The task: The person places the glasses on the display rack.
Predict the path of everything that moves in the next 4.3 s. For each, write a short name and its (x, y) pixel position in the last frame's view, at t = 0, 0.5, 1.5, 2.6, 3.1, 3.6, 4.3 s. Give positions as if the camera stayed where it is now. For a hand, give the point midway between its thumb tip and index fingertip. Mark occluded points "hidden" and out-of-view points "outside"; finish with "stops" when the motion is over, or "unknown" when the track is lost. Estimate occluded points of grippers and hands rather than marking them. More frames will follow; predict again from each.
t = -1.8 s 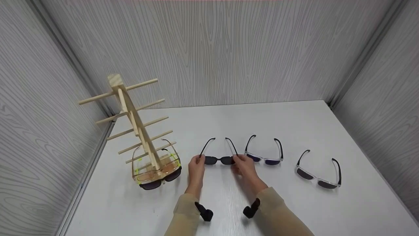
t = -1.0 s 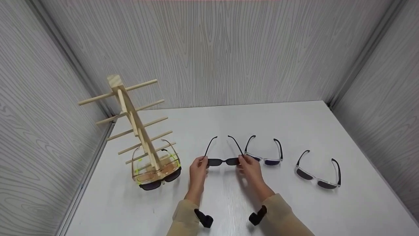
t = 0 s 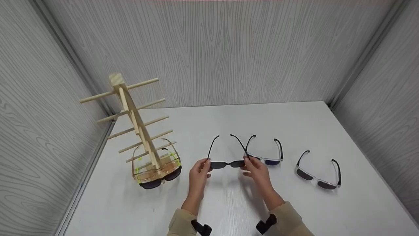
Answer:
black-framed sunglasses: (228, 164) (230, 165) (228, 165) (211, 165) (202, 164) (191, 164) (179, 165)
left hand: (207, 156) (208, 159) (203, 161) (186, 167) (176, 168) (164, 169) (150, 171)
right hand: (242, 155) (244, 155) (242, 153) (224, 148) (215, 145) (203, 144) (189, 144)

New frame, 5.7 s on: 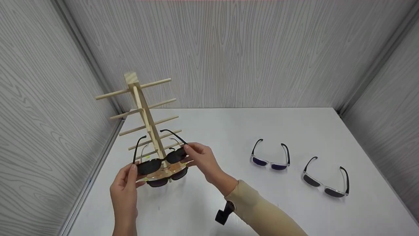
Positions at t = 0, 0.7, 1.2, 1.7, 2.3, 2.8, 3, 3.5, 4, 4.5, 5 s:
left hand: (134, 160) (134, 157) (134, 157) (134, 159) (131, 163) (136, 170) (141, 172) (154, 175) (165, 175) (173, 178) (183, 178)
right hand: (180, 144) (179, 143) (178, 144) (178, 146) (183, 148) (188, 155) (192, 158) (199, 162) (207, 166) (216, 168) (230, 170)

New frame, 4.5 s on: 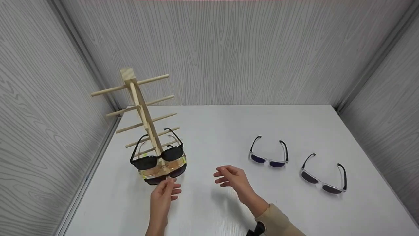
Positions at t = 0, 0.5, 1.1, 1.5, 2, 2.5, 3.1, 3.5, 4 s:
left hand: (171, 176) (181, 176) (192, 177) (202, 178) (215, 177) (229, 176) (238, 172) (240, 169) (240, 165)
right hand: (215, 166) (229, 168) (244, 171) (254, 172) (266, 171) (276, 171) (283, 171) (287, 171) (288, 168)

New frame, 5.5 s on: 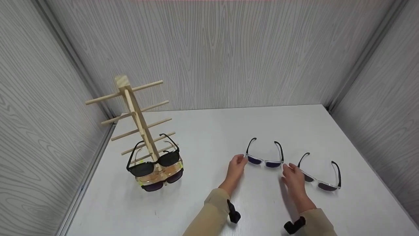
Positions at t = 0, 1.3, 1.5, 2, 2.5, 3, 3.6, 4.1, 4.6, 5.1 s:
clear-framed sunglasses with blue lenses: (264, 161) (264, 162) (264, 162) (262, 163) (261, 165) (261, 166) (258, 168) (255, 169) (252, 171) (249, 173)
left hand: (243, 153) (246, 150) (246, 151) (244, 151) (242, 153) (242, 153) (238, 155) (235, 157) (230, 160) (227, 163)
right hand: (285, 161) (279, 160) (279, 159) (278, 160) (277, 161) (276, 162) (273, 163) (271, 164) (267, 165) (265, 167)

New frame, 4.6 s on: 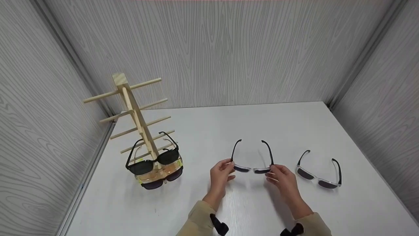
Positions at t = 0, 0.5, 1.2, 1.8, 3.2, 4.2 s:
clear-framed sunglasses with blue lenses: (252, 169) (249, 171) (245, 176) (242, 175) (230, 164) (216, 157)
left hand: (230, 158) (227, 161) (222, 166) (218, 167) (203, 160) (186, 156)
right hand: (268, 163) (265, 164) (261, 166) (258, 163) (245, 150) (230, 139)

